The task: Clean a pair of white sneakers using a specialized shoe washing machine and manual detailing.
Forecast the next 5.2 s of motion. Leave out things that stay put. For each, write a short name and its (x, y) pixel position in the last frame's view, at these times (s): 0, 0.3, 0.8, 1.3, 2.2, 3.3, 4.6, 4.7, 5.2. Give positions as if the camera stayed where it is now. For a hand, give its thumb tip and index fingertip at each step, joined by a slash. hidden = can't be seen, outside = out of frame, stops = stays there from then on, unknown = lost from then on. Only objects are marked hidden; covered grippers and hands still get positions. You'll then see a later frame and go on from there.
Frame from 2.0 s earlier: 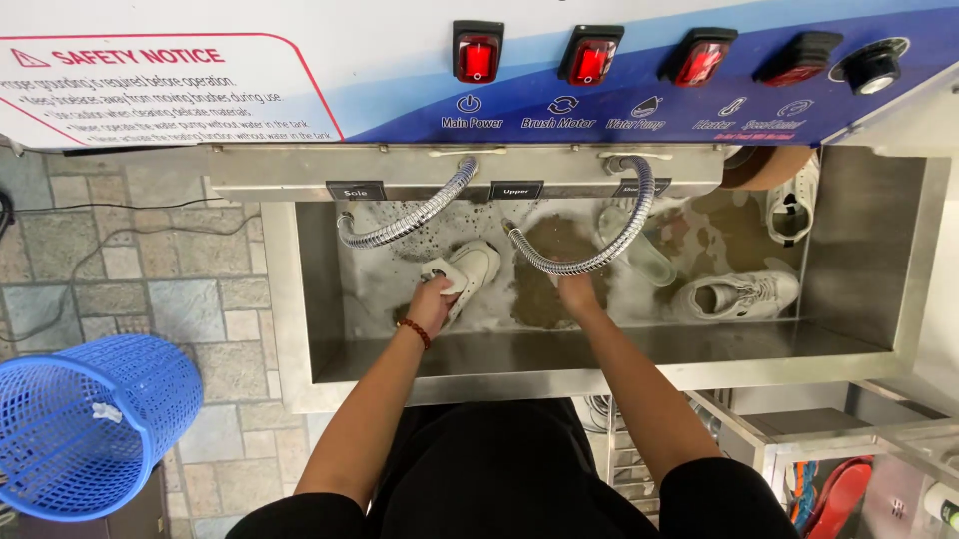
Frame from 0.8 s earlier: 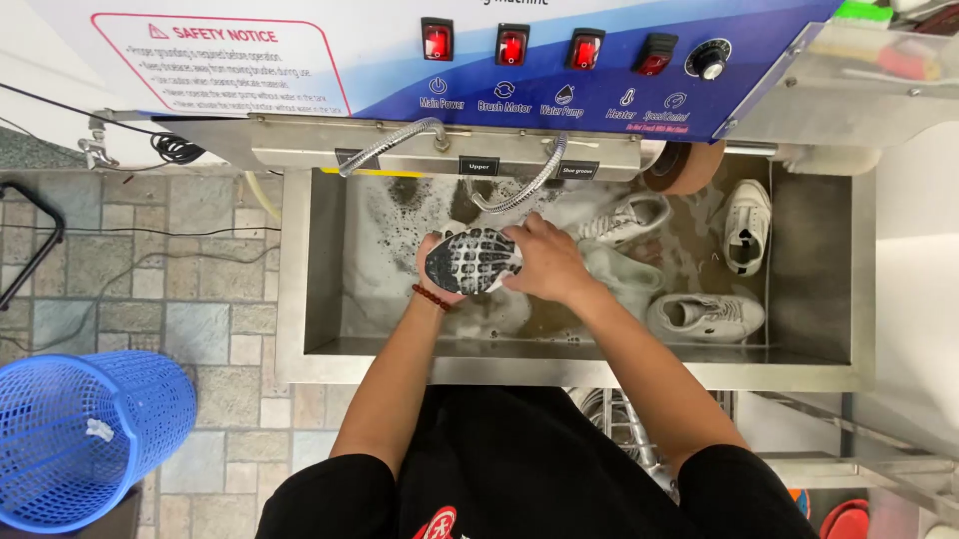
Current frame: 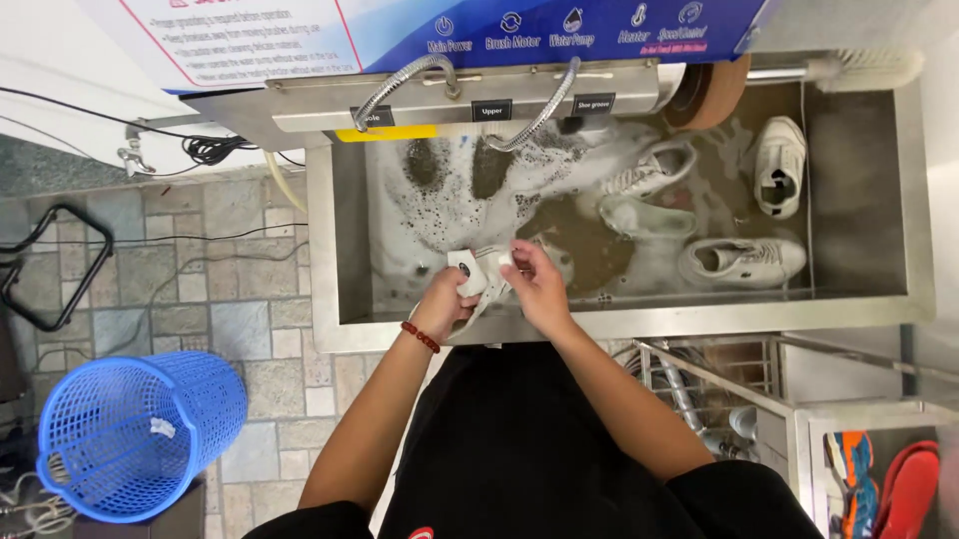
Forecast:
white laceless sneaker: (474, 284) (476, 300) (511, 303) (515, 288) (505, 275) (504, 274) (506, 277) (512, 277) (505, 283)
small white sponge: (505, 260) (507, 279) (535, 286) (506, 299) (515, 269) (519, 255) (513, 278) (497, 285) (519, 267)
left hand: (462, 275)/(476, 269) (487, 277)/(494, 278) (485, 284)/(492, 291) (493, 299)/(502, 296) (489, 303)/(502, 283) (494, 302)/(506, 279) (484, 286)/(503, 278) (484, 288)/(500, 293) (506, 319)/(509, 322)
right hand: (504, 268)/(511, 243) (506, 290)/(512, 264) (530, 294)/(540, 273) (513, 312)/(510, 297) (513, 280)/(513, 268) (527, 264)/(524, 251) (525, 290)/(518, 278) (507, 297)/(501, 284) (524, 277)/(519, 263)

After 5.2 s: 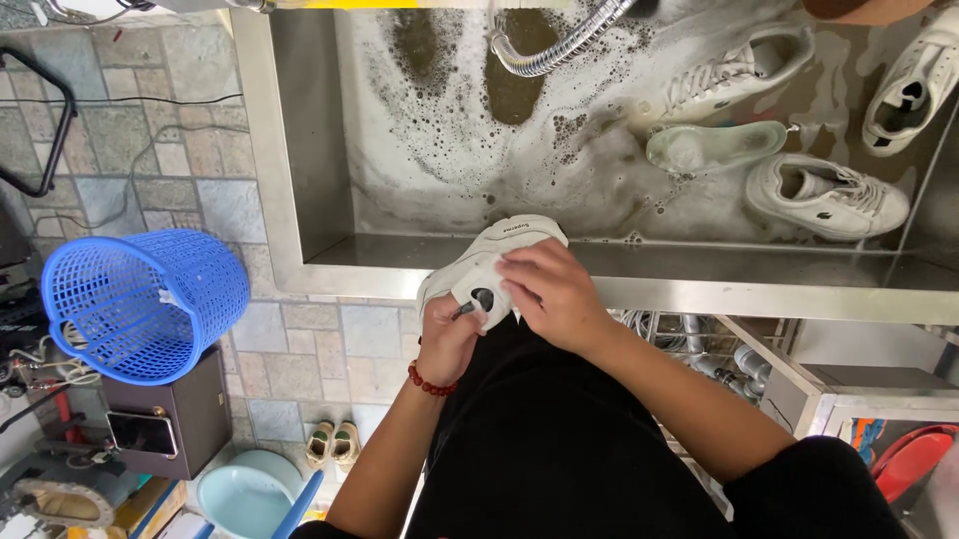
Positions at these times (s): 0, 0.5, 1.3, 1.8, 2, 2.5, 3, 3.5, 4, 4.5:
white laceless sneaker: (484, 266) (484, 269) (485, 270) (492, 270) (490, 265) (486, 275) (489, 322) (473, 334) (463, 324) (464, 309)
small white sponge: (499, 271) (465, 293) (479, 300) (521, 281) (503, 273) (537, 290) (524, 306) hidden hidden hidden
left hand: (481, 315)/(484, 321) (488, 321)/(488, 329) (476, 315)/(489, 306) (472, 324)/(492, 292) (472, 318)/(489, 284) (469, 310)/(481, 292) (477, 336)/(482, 319) (458, 342)/(483, 288) (454, 301)/(464, 288) (440, 291)/(466, 295)
right hand: (505, 284)/(499, 267) (484, 303)/(469, 291) (493, 319)/(485, 304) (521, 299)/(525, 280) (506, 289)/(511, 264) (541, 303)/(545, 272) (521, 329)/(503, 286) (506, 328)/(495, 301) (490, 320)/(484, 298) (482, 322)/(481, 300)

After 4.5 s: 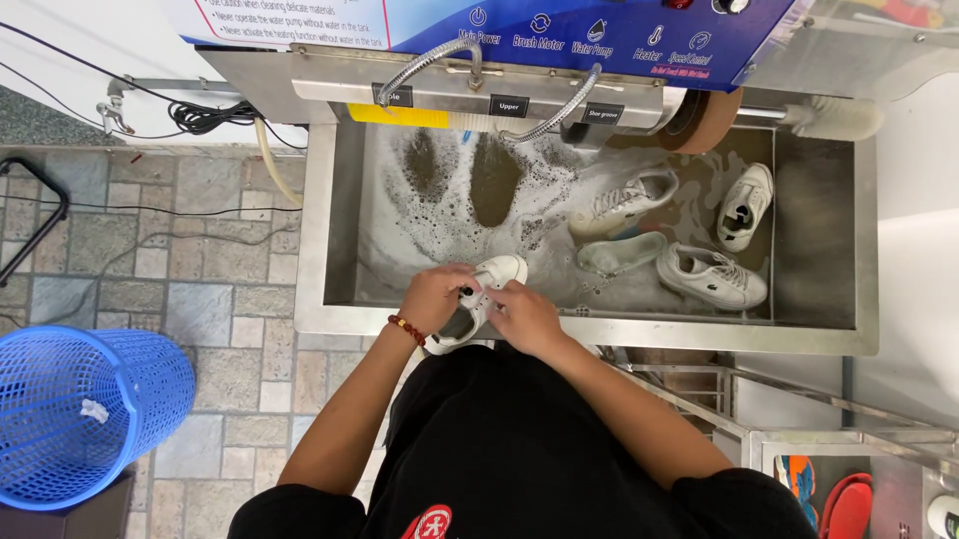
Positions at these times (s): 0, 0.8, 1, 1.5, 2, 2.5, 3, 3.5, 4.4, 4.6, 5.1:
white laceless sneaker: (475, 301) (489, 289) (480, 288) (486, 285) (482, 298) (483, 296) (487, 288) (480, 285) stops
small white sponge: hidden hidden hidden hidden (551, 251) (572, 250) (505, 267) (491, 257) (487, 260) (480, 276) (483, 262)
left hand: (457, 285)/(478, 286) (478, 317)/(476, 307) (484, 333)/(479, 323) (480, 308)/(471, 299) (476, 313)/(479, 284) (464, 288)/(478, 281) (488, 299)/(489, 275) (468, 283)/(472, 265) (455, 282)/(472, 266) (440, 279)/(467, 270) (430, 268)/(476, 266)
right hand: (489, 311)/(487, 297) (498, 328)/(495, 321) (499, 328)/(499, 318) (553, 274)/(549, 269) (548, 260)/(542, 250) (574, 233)/(572, 241) (508, 280)/(511, 248) (499, 270)/(496, 250) (492, 272)/(489, 252) (491, 289)/(480, 270) (490, 269)/(487, 254)

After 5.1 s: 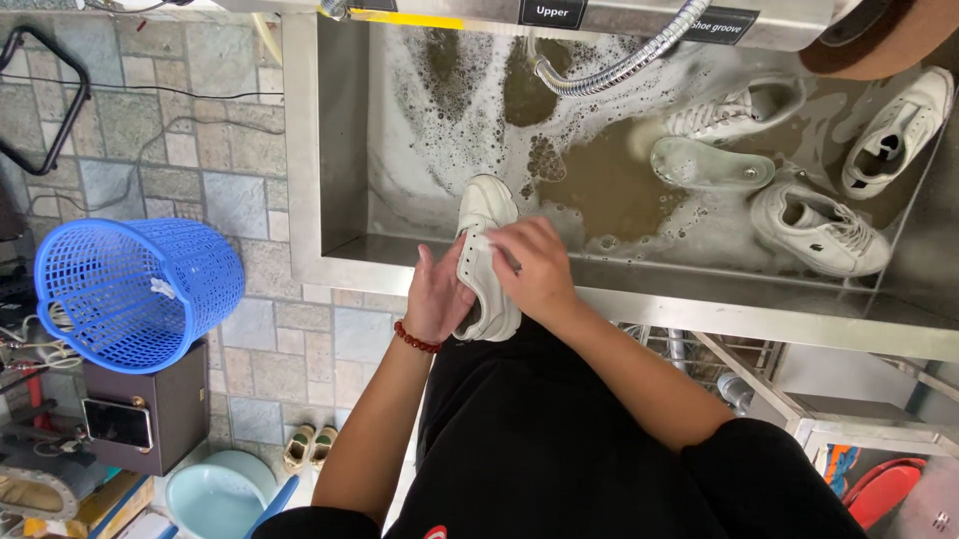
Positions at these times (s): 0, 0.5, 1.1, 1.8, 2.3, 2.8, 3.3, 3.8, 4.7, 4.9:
white laceless sneaker: (484, 259) (489, 261) (498, 261) (475, 242) (478, 242) (490, 237) (491, 237) (488, 241) (519, 226) (519, 229)
small white sponge: (485, 241) (488, 231) (494, 241) (482, 243) (471, 250) (481, 273) (494, 265) (497, 246) (563, 210) (572, 171)
left hand: (417, 244)/(484, 229) (416, 248)/(488, 231) (428, 259)/(502, 236) (403, 238)/(476, 217) (385, 235)/(468, 224) (407, 225)/(488, 212) (456, 240)/(489, 210) (481, 279)/(490, 212) (522, 295)/(536, 231) (520, 295)/(533, 238)
right hand: (495, 249)/(490, 231) (498, 244)/(491, 226) (508, 252)/(499, 235) (490, 252)/(485, 240) (475, 262)/(474, 250) (492, 285)/(485, 272) (504, 275)/(495, 265) (504, 262)/(498, 250) (563, 223)/(573, 212) (575, 189)/(584, 172)

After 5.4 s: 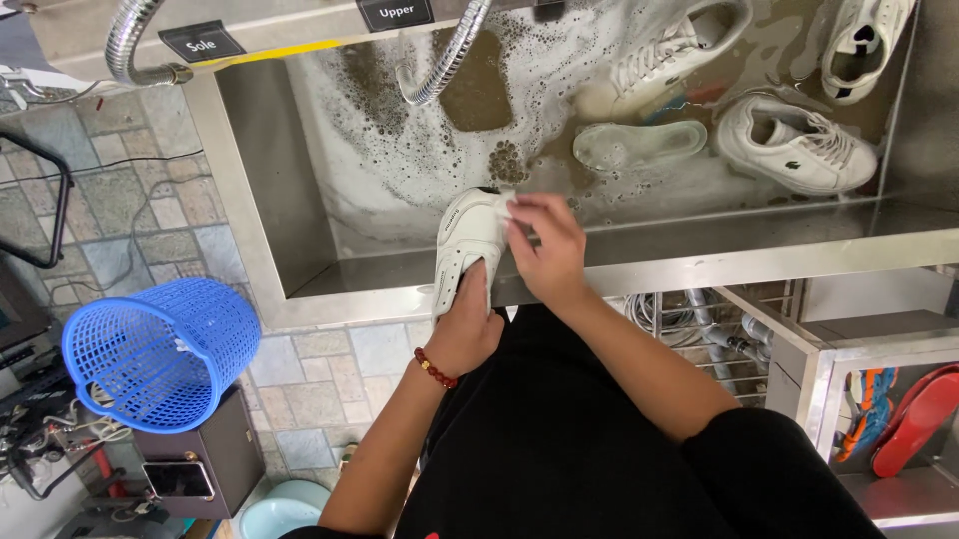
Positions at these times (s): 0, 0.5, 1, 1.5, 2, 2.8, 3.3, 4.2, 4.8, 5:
white laceless sneaker: (469, 250) (472, 249) (465, 262) (467, 272) (460, 273) (459, 284) (465, 273) (470, 270) (459, 303) (448, 311)
small white sponge: (505, 205) (511, 231) (474, 233) (488, 244) (469, 241) (440, 236) (462, 221) (520, 237) (477, 243) (472, 238)
left hand: (491, 314)/(487, 258) (506, 313)/(485, 259) (496, 318)/(495, 265) (494, 315)/(499, 277) (489, 319)/(495, 278) (488, 321)/(498, 277) (489, 324)/(498, 280) (485, 332)/(480, 290) (439, 284)/(384, 240) (440, 297)/(418, 261)
right hand: (509, 220)/(512, 205) (516, 241)/(519, 228) (489, 248)/(476, 239) (498, 255)/(489, 247) (474, 271)/(455, 261) (457, 244)/(443, 241) (477, 230)/(463, 216) (527, 235)/(521, 209) (476, 259)/(472, 227) (479, 252)/(472, 226)

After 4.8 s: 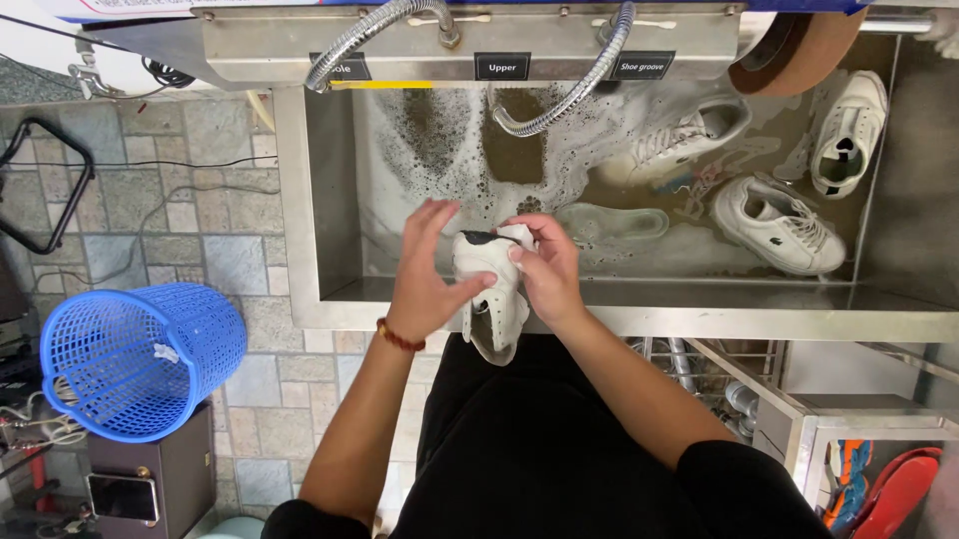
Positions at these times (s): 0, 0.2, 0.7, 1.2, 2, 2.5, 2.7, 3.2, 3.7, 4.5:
white laceless sneaker: (491, 290) (485, 293) (481, 295) (482, 300) (503, 304) (489, 306) (485, 310) (471, 311) (473, 314) (484, 321)
small white sponge: (515, 237) (517, 226) (487, 268) (481, 285) (510, 272) (502, 272) (510, 276) (471, 289) (480, 286) (489, 292)
left hand: (481, 265)/(444, 212) (479, 278)/(463, 243) (485, 290)/(481, 243) (495, 297)/(486, 249) (516, 290)/(496, 242) (491, 296)/(474, 261) (476, 301)/(460, 268) (488, 305)/(464, 286) (493, 308)/(466, 289) (478, 305)/(463, 285)
right hand: (514, 251)/(513, 222) (521, 240)/(518, 215) (502, 279)/(493, 268) (494, 295)/(488, 286) (525, 282)/(515, 275) (514, 285)/(513, 260) (524, 287)/(518, 268) (483, 301)/(477, 288) (492, 296)/(489, 285) (504, 304)/(504, 294)

